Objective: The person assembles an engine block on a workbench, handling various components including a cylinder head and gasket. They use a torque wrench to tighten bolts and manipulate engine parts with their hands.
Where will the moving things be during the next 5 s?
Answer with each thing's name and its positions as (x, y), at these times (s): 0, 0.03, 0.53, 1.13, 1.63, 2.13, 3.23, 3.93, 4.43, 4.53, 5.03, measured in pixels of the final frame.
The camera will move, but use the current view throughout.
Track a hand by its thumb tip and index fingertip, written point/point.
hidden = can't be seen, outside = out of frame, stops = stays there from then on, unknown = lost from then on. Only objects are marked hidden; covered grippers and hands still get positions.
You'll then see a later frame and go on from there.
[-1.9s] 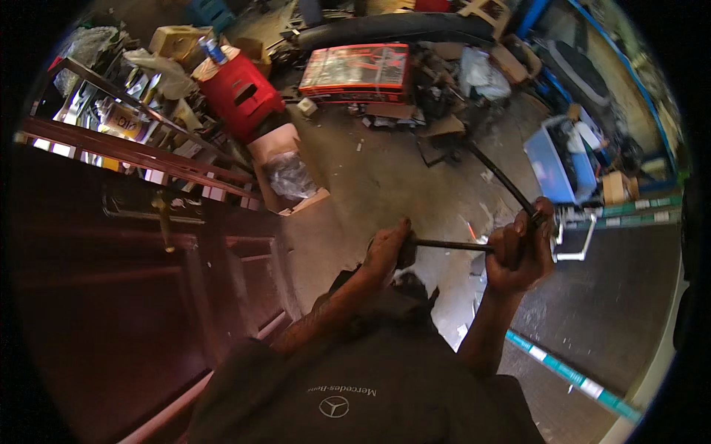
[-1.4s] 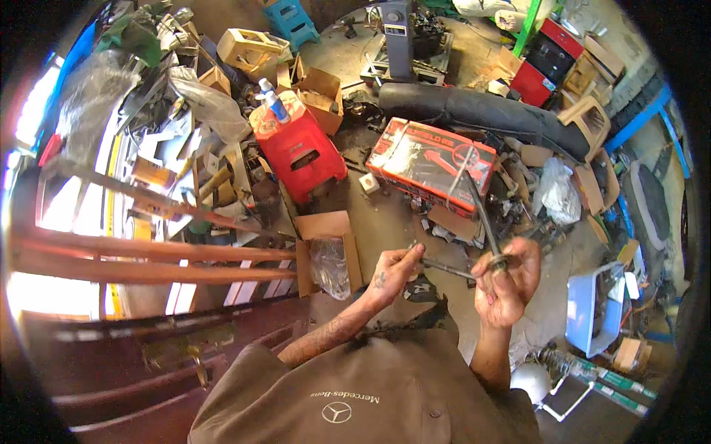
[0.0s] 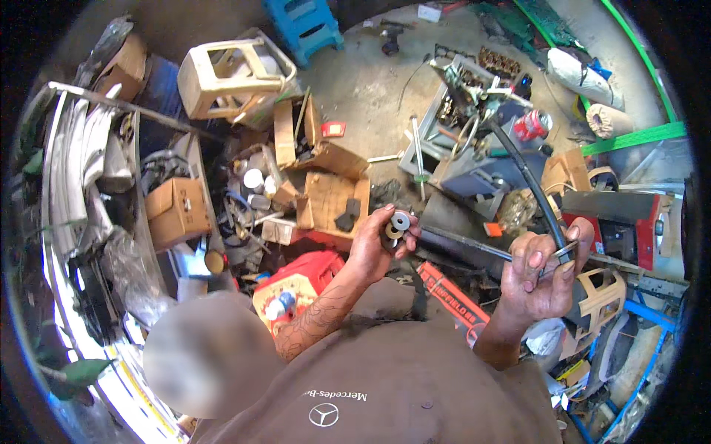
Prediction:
long dark engine bolt: (530, 183) (535, 169) (517, 49) outside outside outside outside hidden hidden hidden hidden
long dark engine bolt: (472, 244) (478, 228) (477, 57) outside outside outside hidden hidden hidden hidden hidden
silver washer: (400, 221) (401, 210) (398, 82) outside outside hidden hidden outside hidden hidden hidden
left hand: (386, 205)/(409, 221) (387, 195)/(411, 210) (403, 69)/(421, 62) outside outside outside outside outside outside outside (449, 35)/(445, 36)
right hand: (569, 273)/(574, 230) (579, 256)/(581, 215) (552, 60)/(551, 54) outside outside outside outside outside outside outside (427, 18)/(422, 21)

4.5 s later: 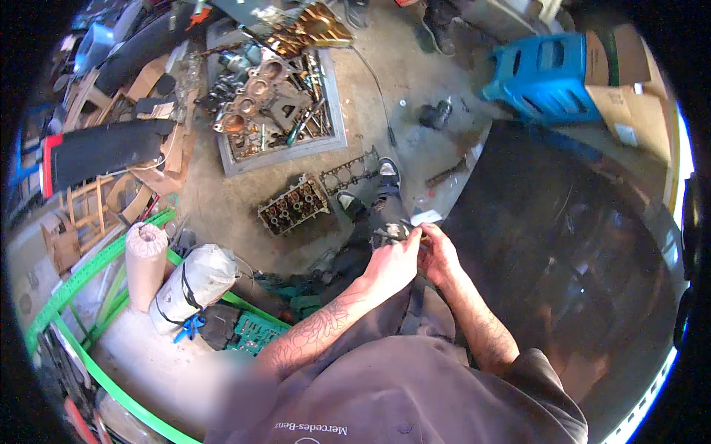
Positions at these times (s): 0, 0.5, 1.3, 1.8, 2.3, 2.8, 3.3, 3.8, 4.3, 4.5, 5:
left hand: (409, 253)/(412, 233) (377, 171)/(381, 170) (387, 160)/(381, 155) (343, 196)/(341, 205) (316, 313)/(316, 317) (278, 333)/(282, 332) (239, 314)/(242, 313) (198, 279)/(200, 277) (269, 326)/(271, 330) (293, 352)/(295, 354) (318, 360)/(320, 362)
right hand: (425, 226)/(421, 227) (420, 171)/(424, 165) (407, 166)/(403, 153) (425, 221)/(426, 211) (441, 223)/(443, 217) (380, 258)/(387, 250) (376, 259)/(382, 256) (376, 301)/(381, 295) (421, 222)/(424, 213) (408, 177)/(406, 167) (407, 160)/(409, 156)

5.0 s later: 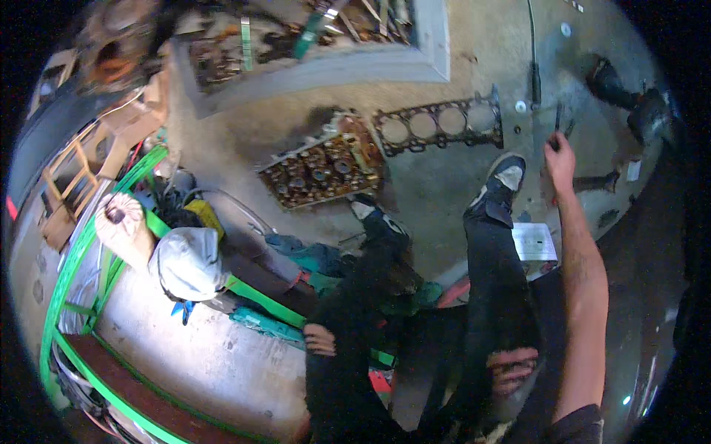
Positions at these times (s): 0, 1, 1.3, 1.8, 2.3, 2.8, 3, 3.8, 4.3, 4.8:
long dark engine bolt: (570, 127) (42, 259) hidden hidden hidden hidden hidden hidden hidden hidden
long dark engine bolt: (558, 121) (68, 388) hidden hidden hidden hidden hidden hidden hidden hidden
left hand: (320, 400)/(322, 398) (89, 368)/(83, 358) (30, 261)/(29, 249) unknown
right hand: (545, 141)/(549, 133) (78, 384)/(82, 372) (30, 304)/(34, 292) unknown

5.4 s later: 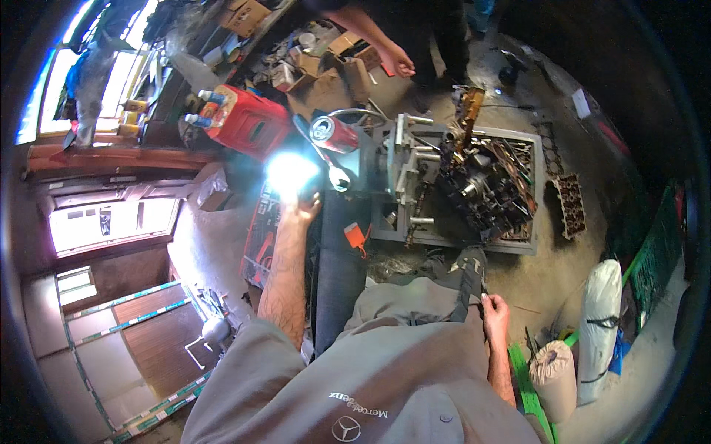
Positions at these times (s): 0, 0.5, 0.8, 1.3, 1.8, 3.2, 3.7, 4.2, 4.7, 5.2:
long dark engine bolt: (484, 286) (487, 287) (494, 300) (520, 303) (520, 264) hidden hidden hidden hidden hidden
red and black work light: (291, 178) (295, 173) (304, 170) stops
gray engine stand mounting arm: (409, 175) (409, 175) (409, 175) (396, 164) (395, 177) (400, 219) stops
left hand: (294, 178)/(302, 181) (308, 171)/(295, 167) (414, 200)/(413, 198) (420, 137)/(416, 146) (410, 165)/(413, 182) (391, 190)/(397, 197) (391, 182)/(398, 194) (392, 179)/(398, 195) (382, 176)/(390, 189) (375, 184)/(389, 200)
right hand: (485, 297)/(486, 303) (489, 296)/(491, 300) (497, 305)/(497, 313) (524, 310)/(522, 318) (525, 272)/(525, 281) (430, 223)/(434, 243) (426, 225)/(429, 246) (423, 229)/(426, 249) stops

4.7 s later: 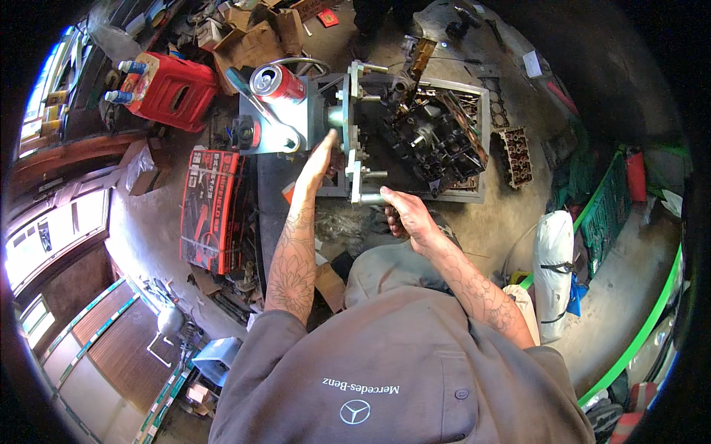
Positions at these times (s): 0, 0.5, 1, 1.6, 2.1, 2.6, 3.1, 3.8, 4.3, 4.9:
gray engine stand mounting arm: (357, 179) (357, 180) (359, 181) (359, 182) (359, 182) (360, 181) (362, 180) (374, 174) (386, 176) (453, 265)
left hand: (331, 131)/(340, 144) (324, 140)/(340, 156) (333, 134)/(343, 142) (342, 139)/(348, 148) (344, 138)/(349, 149) (348, 132)/(351, 145) (342, 132)/(348, 144) (360, 154)/(370, 140) (377, 149)/(390, 149) (459, 222)/(478, 232)
right hand: (385, 188)/(387, 209) (386, 190)/(392, 210) (390, 190)/(394, 211) (390, 190)/(394, 212) (391, 191)/(395, 211) (393, 190)/(395, 210) (393, 190)/(394, 209) (404, 166)/(411, 189) (420, 184)/(422, 205) (500, 188)/(474, 204)

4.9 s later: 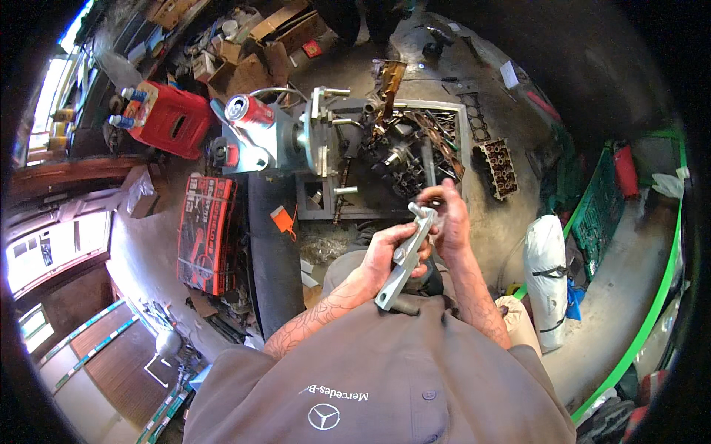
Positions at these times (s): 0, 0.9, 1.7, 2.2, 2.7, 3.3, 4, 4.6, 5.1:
long dark engine bolt: (429, 164) (441, 206) (461, 204) (463, 200) (470, 200) (473, 197) (472, 197) (472, 196) (485, 198)
long dark engine bolt: (425, 164) (438, 208) (457, 204) (459, 201) (465, 201) (468, 199) (467, 199) (465, 199) (479, 197)
gray engine stand mounting arm: (405, 261) (450, 293) (463, 292) (465, 290) (467, 289) (469, 284) (471, 278) (470, 286) (464, 283)
left hand: (409, 219)/(430, 228) (422, 256)/(424, 259) (451, 236)/(449, 245) (451, 240)/(449, 240) (460, 255)/(457, 248) (460, 242)/(460, 239) (464, 245)/(458, 239) (464, 250)/(459, 242) (472, 249)/(470, 239)
right hand: (448, 184)/(425, 203) (459, 219)/(448, 250) (476, 219)/(459, 247) (478, 217)/(460, 244) (481, 215)/(464, 244) (483, 212)/(466, 241) (484, 205)/(475, 234) (483, 212)/(471, 240) (491, 218)/(475, 240)

